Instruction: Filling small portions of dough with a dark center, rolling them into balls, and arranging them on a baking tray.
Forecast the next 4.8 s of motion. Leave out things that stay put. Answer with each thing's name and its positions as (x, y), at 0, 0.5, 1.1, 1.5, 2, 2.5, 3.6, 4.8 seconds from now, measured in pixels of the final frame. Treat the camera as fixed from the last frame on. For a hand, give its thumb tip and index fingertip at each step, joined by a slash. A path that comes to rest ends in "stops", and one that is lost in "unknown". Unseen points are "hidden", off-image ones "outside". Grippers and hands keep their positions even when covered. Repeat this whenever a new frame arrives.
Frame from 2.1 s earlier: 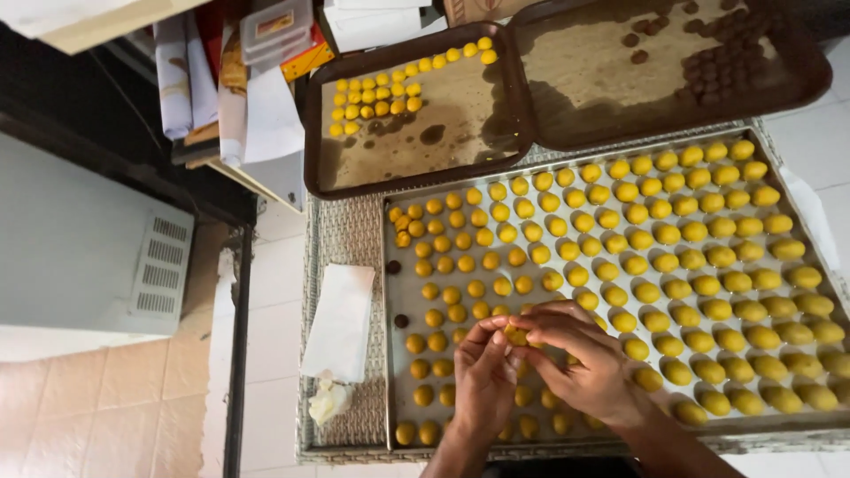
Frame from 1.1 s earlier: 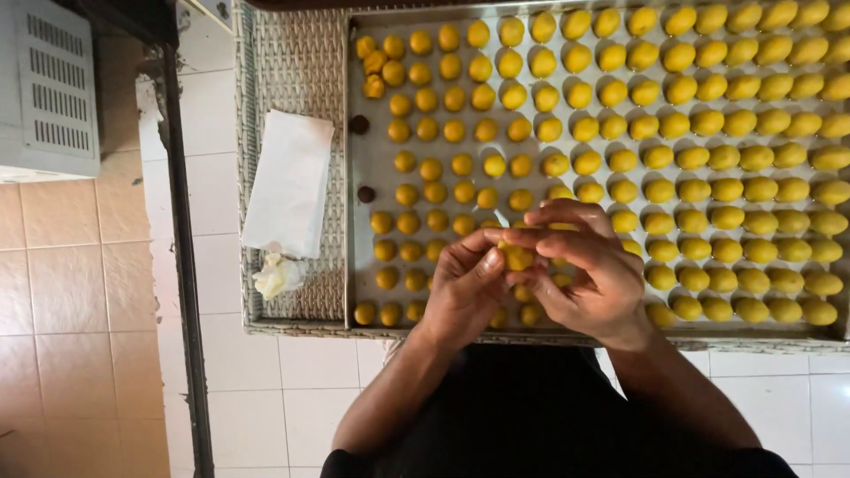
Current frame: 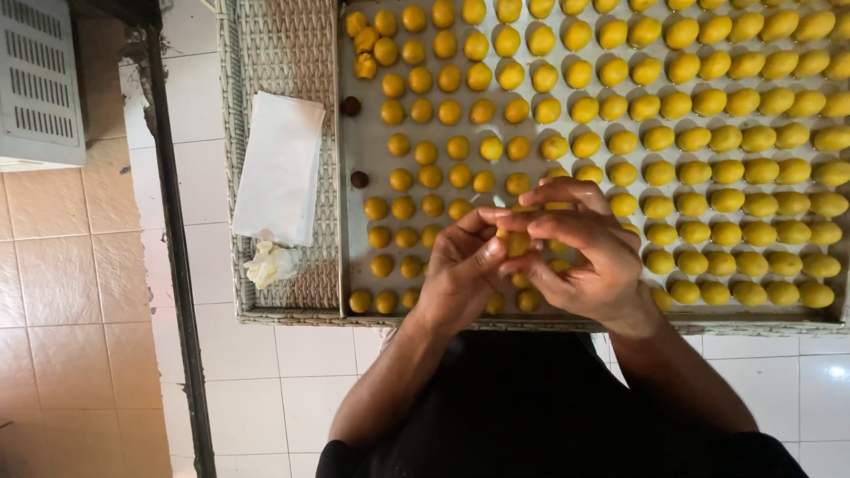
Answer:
yellow filled dough ball: (514, 243) (518, 247) (510, 235) (513, 243) (513, 243) (513, 241) (501, 232) (494, 234)
left hand: (501, 240)/(515, 210) (498, 240)/(509, 227) (494, 232)/(522, 213) (495, 239)/(516, 226) (496, 237)/(521, 225) (496, 237)/(521, 223) (513, 244)/(497, 212) (477, 235)/(471, 208)
right hand: (499, 252)/(525, 225) (493, 264)/(521, 223) (506, 253)/(541, 226) (526, 241)/(550, 221) (532, 231)/(552, 216) (527, 226)/(548, 222) (510, 235)/(538, 204) (493, 252)/(526, 209)

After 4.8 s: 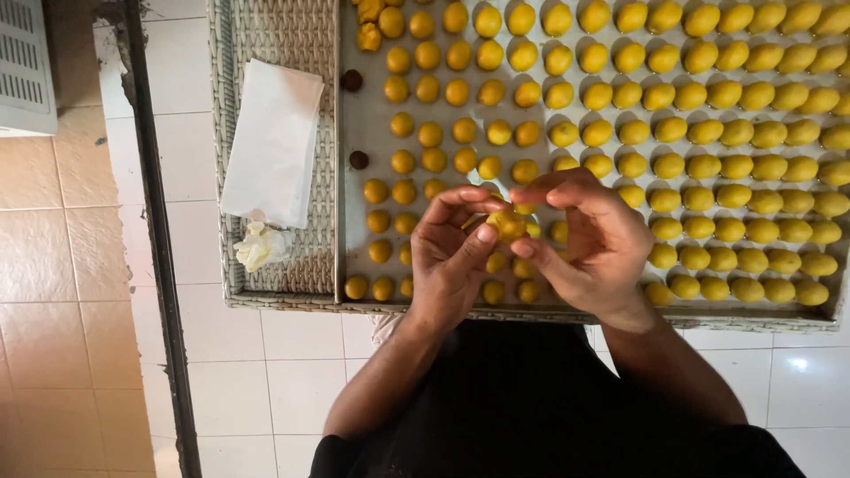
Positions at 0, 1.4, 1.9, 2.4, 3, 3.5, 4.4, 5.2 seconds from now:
yellow filled dough ball: (507, 224) (521, 237) (518, 241) (524, 234) (522, 232) (520, 225) (496, 234) hidden
left hand: (488, 225)/(482, 196) (504, 229)/(511, 215) (504, 226)/(526, 214) (497, 228)/(516, 203) (505, 233)/(513, 198) (506, 235)/(503, 210) (447, 195)/(510, 192) (348, 209)/(456, 143)
right hand: (507, 244)/(544, 200) (490, 253)/(526, 218) (504, 250)/(537, 216) (504, 248)/(536, 215) (502, 246)/(535, 210) (514, 239)/(547, 211) (479, 260)/(466, 202) (433, 296)/(394, 248)

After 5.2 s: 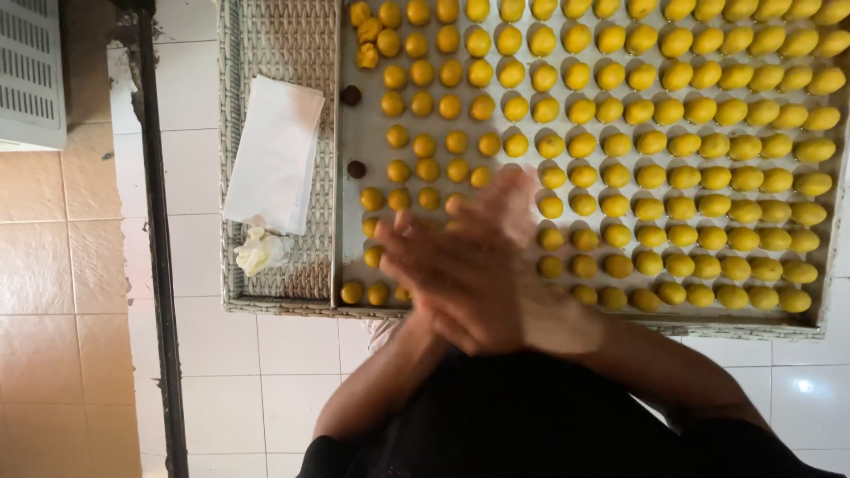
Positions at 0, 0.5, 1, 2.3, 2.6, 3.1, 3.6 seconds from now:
left hand: (346, 209)/(448, 149) (340, 209)/(459, 152) (359, 208)/(472, 158) (365, 202)/(468, 142) (390, 209)/(491, 165) (342, 214)/(447, 130) (432, 239)/(487, 165)
right hand: (425, 292)/(389, 246) (425, 234)/(413, 190) (457, 261)/(431, 205) (438, 260)/(425, 187) (447, 258)/(422, 180) (436, 318)/(400, 275) (450, 248)/(509, 193)

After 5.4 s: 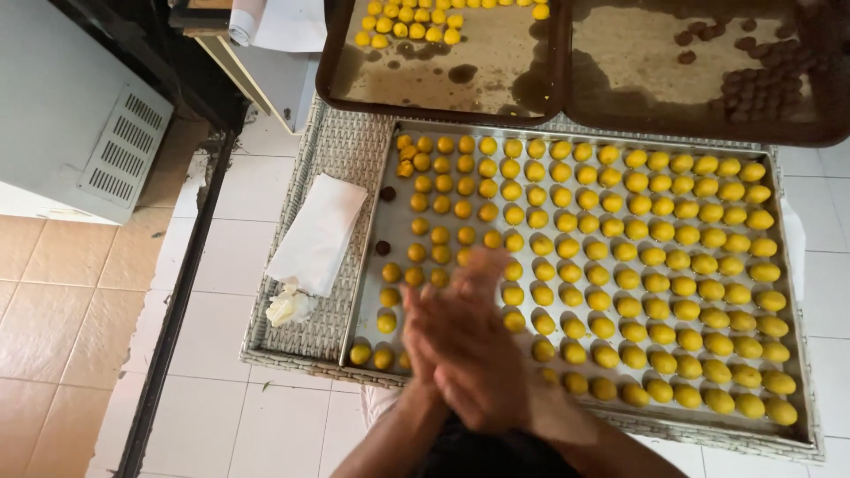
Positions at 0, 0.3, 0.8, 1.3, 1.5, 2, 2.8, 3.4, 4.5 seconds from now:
yellow filled dough ball: hidden hidden hidden hidden (455, 332) hidden hidden hidden (461, 352)
left hand: (402, 290)/(452, 284) (379, 282)/(448, 238) (403, 293)/(471, 274) (375, 281)/(460, 247) (378, 282)/(468, 254) (387, 287)/(465, 253) (391, 289)/(478, 258) (429, 289)/(499, 267) (456, 397)/(425, 274)
right hand: (438, 367)/(411, 318) (436, 387)/(405, 341) (454, 349)/(437, 297) (439, 387)/(416, 345) (458, 349)/(439, 310) (444, 387)/(423, 345) (450, 372)/(435, 319) (447, 350)/(431, 304) (493, 354)/(462, 284)

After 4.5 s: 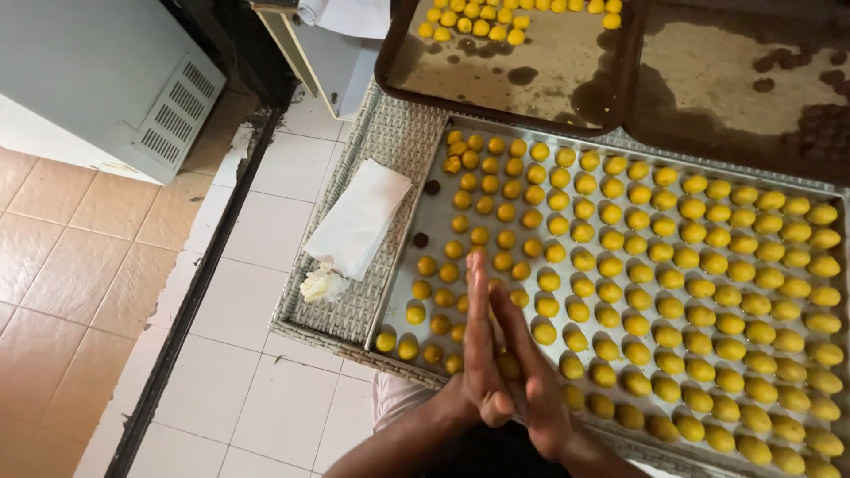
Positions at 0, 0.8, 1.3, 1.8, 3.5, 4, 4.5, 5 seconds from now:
yellow filled dough ball: (507, 366) (517, 381) (520, 377) (523, 373) hidden hidden hidden hidden
left hand: (500, 412)/(481, 282) (532, 454)/(515, 336) (550, 453)/(545, 351) (536, 422)/(513, 303) (410, 325)/(479, 285) (438, 316)/(500, 282) (420, 304)/(511, 275) (431, 315)/(490, 285)
right hand: (540, 374)/(511, 296) (566, 367)/(508, 301) (561, 364)/(508, 312) (552, 365)/(497, 326) (476, 389)/(463, 328) (471, 381)/(449, 325) (488, 372)/(469, 319) (473, 387)/(450, 339)

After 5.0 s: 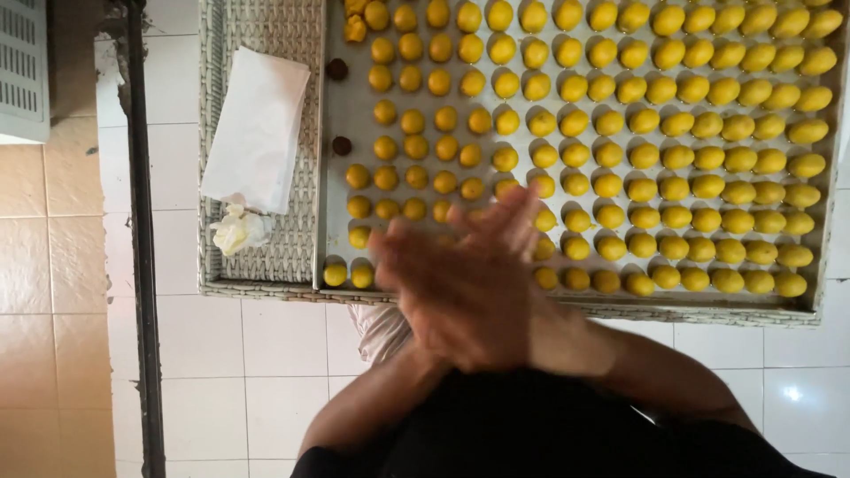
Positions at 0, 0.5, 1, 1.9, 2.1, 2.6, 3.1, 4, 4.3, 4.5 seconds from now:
yellow filled dough ball: hidden hidden hidden hidden hidden (467, 263) (455, 256) (454, 233) (445, 203) (410, 151)
left hand: (360, 242)/(428, 183) (327, 245)/(408, 166) (378, 240)/(420, 198) (382, 220)/(470, 181) (377, 207)/(495, 163) (368, 208)/(488, 170) (423, 202)/(474, 209) (321, 235)/(349, 211) (275, 235)/(300, 217) (259, 239)/(288, 220)
right hand: (423, 320)/(384, 271) (430, 318)/(391, 277) (424, 294)/(391, 236) (442, 278)/(414, 220) (441, 306)/(414, 250) (458, 268)/(434, 204) (622, 234)/(645, 146) (483, 220)/(450, 201) (439, 218)/(416, 179) (408, 174)/(382, 138)

